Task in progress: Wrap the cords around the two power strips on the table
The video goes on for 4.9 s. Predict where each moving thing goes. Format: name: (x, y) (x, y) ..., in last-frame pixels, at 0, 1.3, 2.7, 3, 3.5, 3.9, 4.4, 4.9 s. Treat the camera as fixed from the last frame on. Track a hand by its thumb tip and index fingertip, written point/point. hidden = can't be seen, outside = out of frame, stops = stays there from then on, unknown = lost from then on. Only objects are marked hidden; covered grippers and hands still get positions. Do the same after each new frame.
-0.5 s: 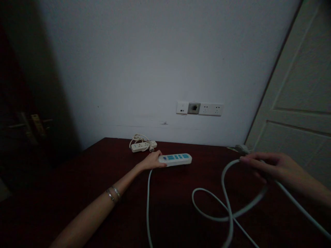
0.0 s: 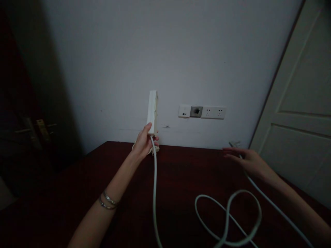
white power strip with blue sockets and cord: (153, 113) (177, 143) (174, 126) (203, 157) (192, 179) (175, 137) (175, 128) (195, 182)
left hand: (152, 123)/(155, 128) (156, 155)/(162, 142) (165, 136)/(161, 135) (175, 160)/(175, 146) (175, 180)/(178, 163) (169, 146)/(162, 140) (166, 137)/(158, 135) (167, 174)/(173, 158)
right hand: (224, 155)/(223, 151) (200, 144)/(202, 150) (182, 182)/(176, 187) (185, 174)/(192, 174) (199, 151)/(209, 154) (196, 155)/(190, 153) (191, 178)/(182, 176) (201, 163)/(211, 166)

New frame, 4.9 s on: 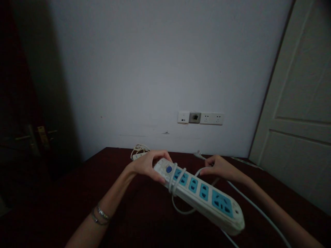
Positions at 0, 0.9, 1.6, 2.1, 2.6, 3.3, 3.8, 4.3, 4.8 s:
white power strip with blue sockets and cord: (193, 191) (171, 136) (193, 187) (183, 169) (168, 133) (187, 193) (179, 164) (171, 135) (187, 152)
left hand: (164, 183)/(170, 166) (165, 147)/(156, 141) (160, 180)/(168, 162) (170, 176)/(168, 160) (162, 146)/(153, 140) (161, 185)/(169, 168) (167, 172)/(166, 157) (165, 151)/(154, 142) (166, 164)/(163, 150)
right hand: (199, 171)/(210, 174) (183, 168)/(178, 165) (194, 171)/(203, 175) (192, 159)/(193, 166) (187, 159)/(182, 162) (190, 166)/(201, 168) (194, 157)/(193, 161) (191, 157)/(188, 156) (196, 161)/(197, 156)

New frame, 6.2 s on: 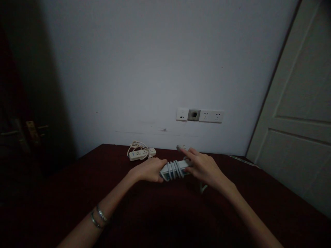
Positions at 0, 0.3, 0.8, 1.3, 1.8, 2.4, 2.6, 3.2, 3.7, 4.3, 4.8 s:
white power strip with blue sockets and cord: (177, 169) (176, 168) (178, 172) (155, 145) (158, 148) (167, 154) (173, 178) (178, 182) (170, 156) (166, 167) (177, 222)
left hand: (163, 180)/(165, 171) (170, 185)/(176, 159) (184, 182)/(184, 167) (152, 154)/(164, 149) (162, 155)/(162, 149) (161, 167)/(169, 158) (158, 197)/(176, 181) (173, 196)/(175, 185) (172, 163)/(173, 156) (155, 179)/(171, 174) (159, 229)/(168, 221)
right hand: (188, 167)/(181, 149) (191, 162)/(181, 145) (186, 155)/(178, 144) (188, 151)/(185, 139) (198, 165)/(197, 169) (216, 173)/(218, 178) (200, 172)/(202, 175) (188, 169)/(185, 171) (206, 145)/(202, 137) (209, 146)/(209, 143) (205, 139)/(204, 141)

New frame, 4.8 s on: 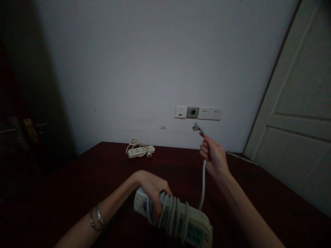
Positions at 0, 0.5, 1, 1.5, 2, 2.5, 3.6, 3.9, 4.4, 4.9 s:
white power strip with blue sockets and cord: (173, 216) (168, 156) (172, 164) (165, 174) (167, 177) (169, 175) (169, 164) (167, 170) (163, 181) (164, 180)
left hand: (156, 223)/(165, 215) (171, 165)/(172, 159) (164, 180)/(176, 171) (153, 187)/(167, 176) (158, 188)/(168, 181) (162, 181)/(174, 176) (158, 163)/(171, 161) (157, 170)/(169, 167) (177, 168)/(178, 167) (172, 166)/(176, 163)
right hand: (202, 135)/(202, 138) (219, 133)/(215, 139) (194, 137)/(197, 144) (179, 148)/(176, 156) (177, 159)/(175, 163) (183, 159)/(179, 154) (186, 156)/(183, 146) (182, 160)/(180, 150) (178, 167)/(176, 158) (181, 150)/(178, 153)

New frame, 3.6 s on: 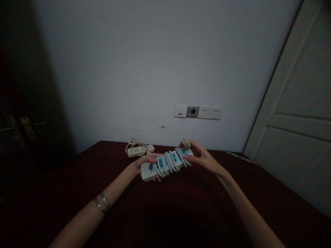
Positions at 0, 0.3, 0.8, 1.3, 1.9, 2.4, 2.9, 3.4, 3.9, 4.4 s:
white power strip with blue sockets and cord: (168, 163) (166, 169) (161, 180) (162, 179) (168, 180) (164, 179) (163, 184) (160, 183) (159, 186) (157, 188)
left hand: (156, 162)/(170, 160) (156, 169)/(168, 166) (175, 167)/(177, 167) (171, 166)/(174, 163) (181, 189)/(180, 168) (179, 181)/(171, 163) (181, 179)/(177, 162) (174, 171)/(176, 166) (172, 172)/(174, 165) (172, 178)/(177, 171)
right hand: (184, 156)/(182, 146) (181, 160)/(179, 150) (176, 166)/(174, 157) (180, 150)/(177, 152) (172, 154)/(172, 160) (173, 165)/(168, 164) (178, 168)/(169, 161) (175, 163)/(174, 156) (176, 165)/(173, 157) (174, 160)/(172, 161)

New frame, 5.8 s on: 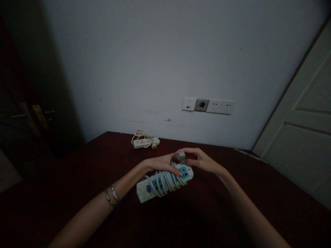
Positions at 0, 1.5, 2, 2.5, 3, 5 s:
white power strip with blue sockets and cord: (165, 183) (173, 154) (173, 156) (174, 162) (175, 169) hidden
left hand: (183, 176)/(186, 163) (158, 144)/(159, 151) (160, 146)/(163, 148) (160, 147)/(164, 151) (164, 154)/(165, 159) (197, 161)/(199, 159)
right hand: (183, 163)/(176, 157) (187, 156)/(187, 146) (187, 158)/(185, 151) (185, 154)/(184, 160) (182, 165)/(182, 161) unknown

